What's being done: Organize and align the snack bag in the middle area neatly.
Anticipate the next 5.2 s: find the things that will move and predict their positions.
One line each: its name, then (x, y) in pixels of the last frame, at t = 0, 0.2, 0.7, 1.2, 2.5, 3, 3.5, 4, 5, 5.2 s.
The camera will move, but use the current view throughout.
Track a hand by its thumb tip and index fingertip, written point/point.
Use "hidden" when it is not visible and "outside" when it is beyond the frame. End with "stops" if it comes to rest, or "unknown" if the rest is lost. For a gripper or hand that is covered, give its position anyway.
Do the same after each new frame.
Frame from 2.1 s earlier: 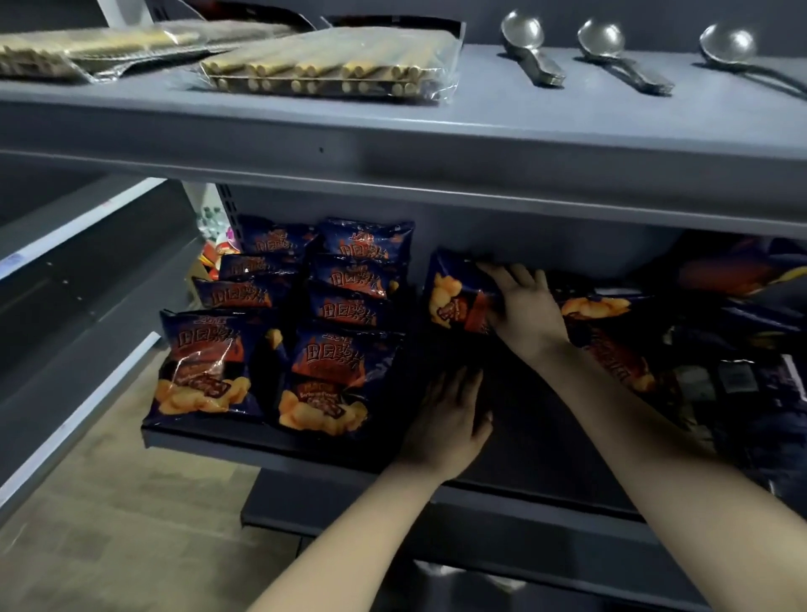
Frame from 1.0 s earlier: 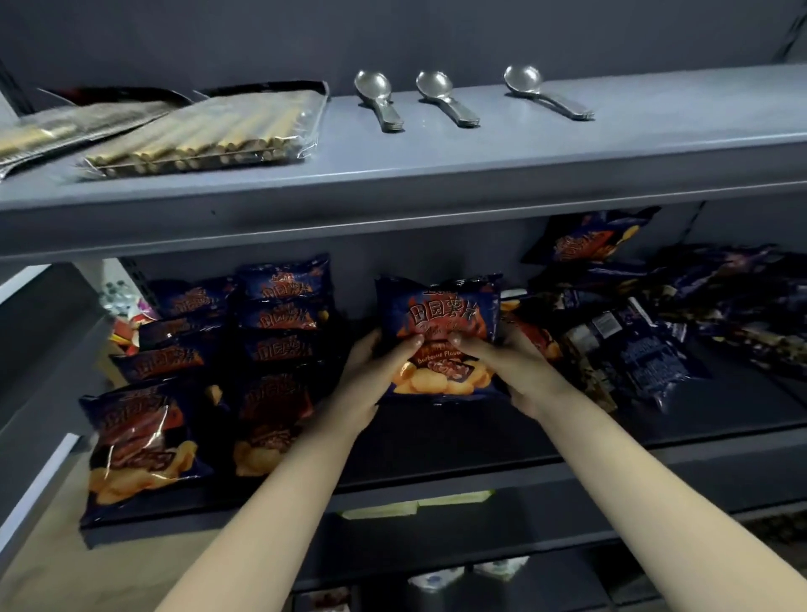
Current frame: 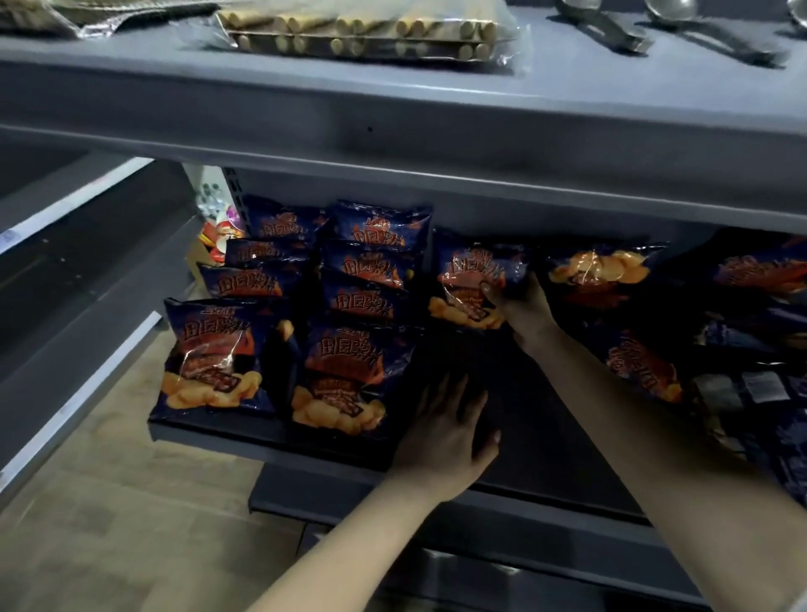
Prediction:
blue snack bag: (477, 284) (465, 272) (469, 252) stops
blue snack bag: (638, 363) (638, 363) (638, 363) (630, 380) (549, 417) (523, 344) (492, 323) (464, 302) (470, 293) (470, 293)
blue snack bag: (760, 423) (760, 423) (760, 423) (760, 423) (760, 423) (760, 423) (760, 423) (760, 423) (751, 455) (778, 456)
left hand: (498, 430)/(484, 377) (495, 423)/(483, 377) (490, 427)/(483, 381) (488, 424)/(484, 383) (537, 408)/(523, 347) (513, 387)/(502, 328) (500, 389)/(453, 324) (504, 443)/(482, 422) (711, 509)/(710, 425) (771, 532)/(751, 420)
right hand: (480, 288)/(498, 269) (467, 278)/(490, 260) (469, 323)/(505, 281) (632, 434)/(667, 400) (584, 402)/(553, 365) (530, 357)/(527, 332) (503, 330)/(516, 321) (485, 316)/(511, 284) (792, 454)/outside (763, 473)/(802, 432)

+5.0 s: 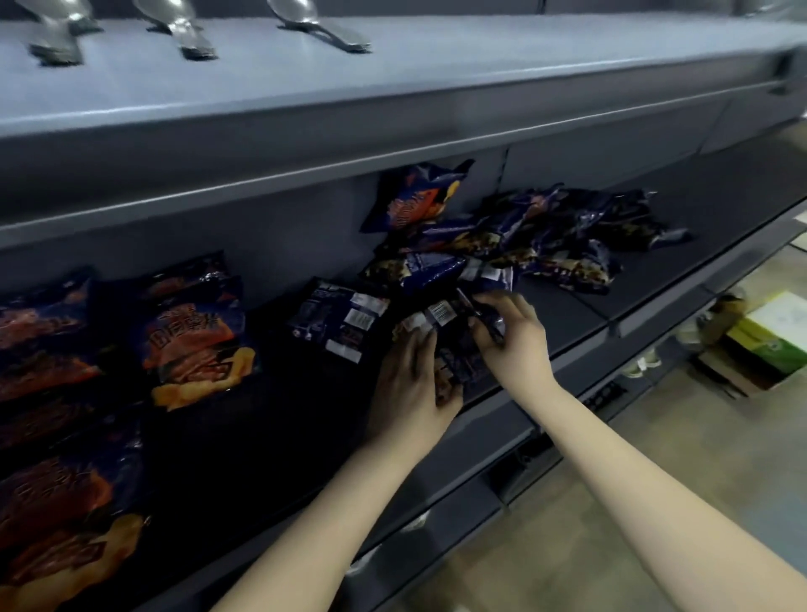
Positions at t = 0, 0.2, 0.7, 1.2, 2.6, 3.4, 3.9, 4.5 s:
blue snack bag: (448, 341) (464, 330) (476, 319) (358, 357) (253, 371) (196, 382) (197, 383) (191, 385)
left hand: (455, 391)/(429, 333) (492, 379)/(451, 313) (488, 353)/(447, 302) (325, 335)/(338, 346) (212, 406)/(164, 349) (289, 474)/(266, 441) (304, 487)/(276, 458) (290, 467)/(268, 432)
right hand: (474, 323)/(475, 298) (472, 344)/(478, 303) (505, 304)/(493, 280) (389, 307)/(364, 299) (272, 383)/(259, 343) (236, 385)/(257, 334) (262, 366)/(272, 340) (270, 366)/(269, 356)

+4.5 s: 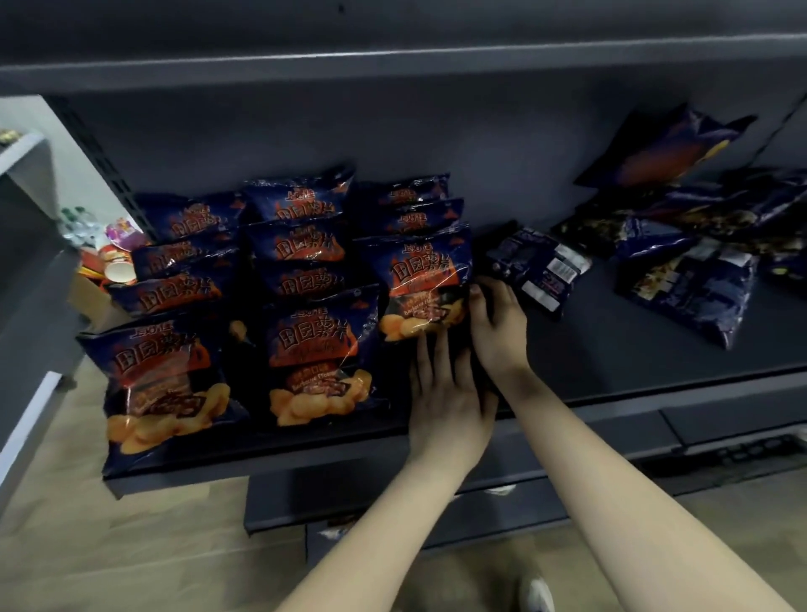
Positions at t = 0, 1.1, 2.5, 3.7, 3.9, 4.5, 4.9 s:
blue snack bag: (420, 285) (423, 267) stops
blue snack bag: (536, 266) (542, 264) (625, 296) (545, 294) (533, 319) (456, 329) (448, 330)
left hand: (485, 383)/(460, 348) (565, 313)/(537, 248) (626, 318)/(603, 300) (535, 290)/(494, 276) (523, 307)/(483, 278) (459, 346)/(409, 298) (451, 355)/(407, 305)
right hand: (476, 290)/(471, 282) (555, 300)/(548, 260) (650, 298)/(603, 280) (598, 290)/(598, 289) (565, 328)/(545, 300) (460, 349)/(475, 295) (459, 354)/(474, 299)

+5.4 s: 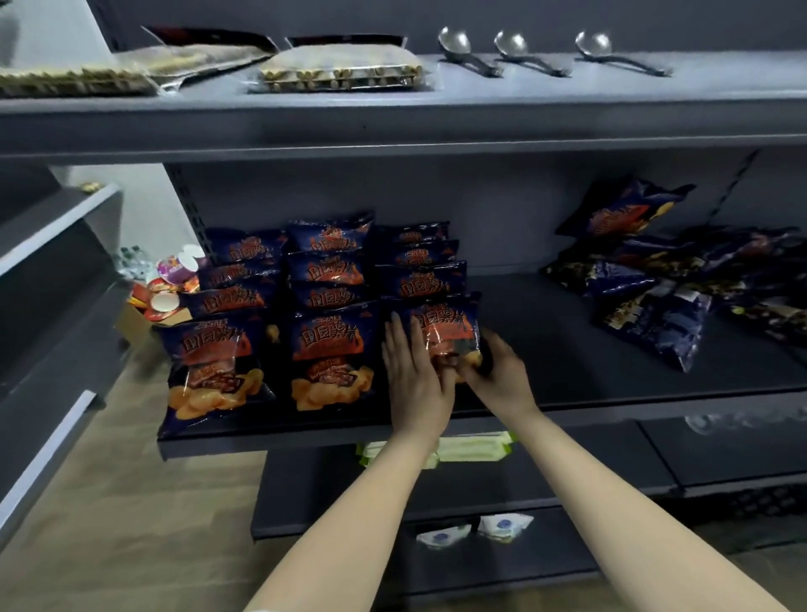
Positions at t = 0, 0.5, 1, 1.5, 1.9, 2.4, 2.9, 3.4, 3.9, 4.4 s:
blue snack bag: (659, 321) (659, 321) (657, 331) (639, 330) (638, 333) (669, 319) (627, 362) (585, 330) (561, 325) (559, 318)
left hand: (445, 360)/(410, 316) (526, 380)/(524, 329) (697, 362)/(675, 306) (691, 362)/(666, 305) (699, 357)/(671, 312) (714, 311)/(690, 288) (618, 292)/(622, 293) (631, 306)/(627, 292) (573, 290)/(554, 299) (556, 309)/(552, 308)
right hand: (450, 362)/(468, 327) (528, 337)/(527, 320) (713, 344)/(717, 310) (695, 352)/(681, 303) (692, 356)/(686, 307) (722, 339)/(764, 275) (672, 363)/(641, 343) (633, 337)/(600, 266) (612, 324)/(601, 310) (618, 319)/(577, 318)

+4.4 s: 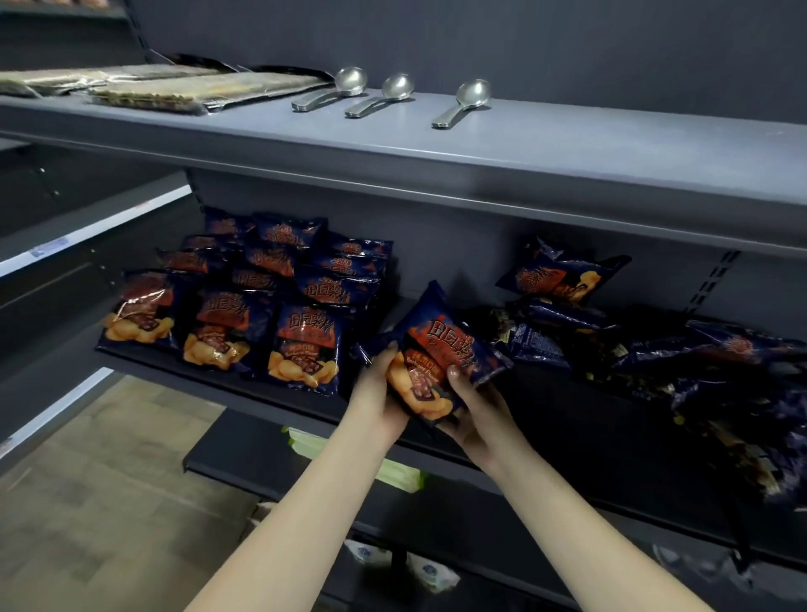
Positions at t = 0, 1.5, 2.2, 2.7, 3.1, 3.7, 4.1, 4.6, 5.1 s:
blue snack bag: (432, 356) (430, 303) (417, 288) (419, 279) stops
blue snack bag: hidden hidden (634, 375) (634, 375) (634, 375) (677, 395) (653, 388) (625, 359) (437, 343)
left hand: (399, 340)/(417, 342) (425, 344)/(392, 313) (427, 369)/(418, 351) (442, 391)/(439, 355) (504, 401)/(516, 373) (668, 427)/(678, 365) (634, 403)/(649, 353) (581, 347)/(574, 307) (419, 351)/(414, 330)
right hand: (443, 366)/(441, 360) (447, 312)/(459, 307) (432, 312)/(455, 295) (488, 388)/(497, 366) (549, 422)/(558, 401) (690, 402)/(698, 355) (678, 400)/(674, 360) (642, 362)/(645, 337) (450, 367)/(470, 342)

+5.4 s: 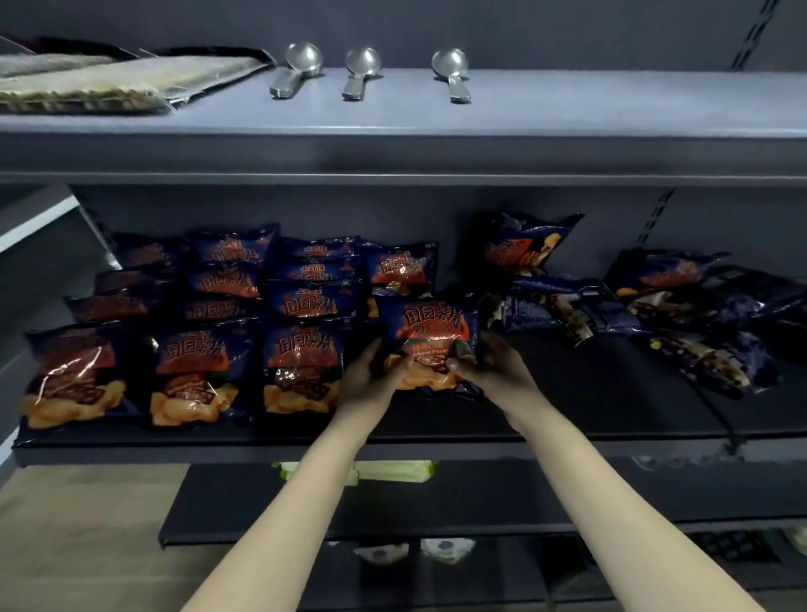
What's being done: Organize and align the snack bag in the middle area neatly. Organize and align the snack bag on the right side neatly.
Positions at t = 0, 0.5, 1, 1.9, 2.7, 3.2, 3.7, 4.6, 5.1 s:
blue snack bag: (429, 344) (440, 335) (414, 309) (407, 304) (402, 308) stops
left hand: (410, 352)/(386, 329) (418, 351)/(393, 321) (430, 370)/(392, 329) (430, 375)/(404, 342) (426, 405)/(405, 364) (430, 389)/(410, 350) (428, 383)/(414, 351) (518, 302)/(520, 257) (533, 296)/(540, 264)
right hand: (447, 365)/(457, 341) (460, 351)/(472, 324) (447, 342)/(451, 302) (418, 345)/(447, 293) (424, 328)/(450, 298) (421, 330)/(445, 300) (418, 329)/(444, 299) (549, 301)/(551, 256) (577, 309)/(564, 280)

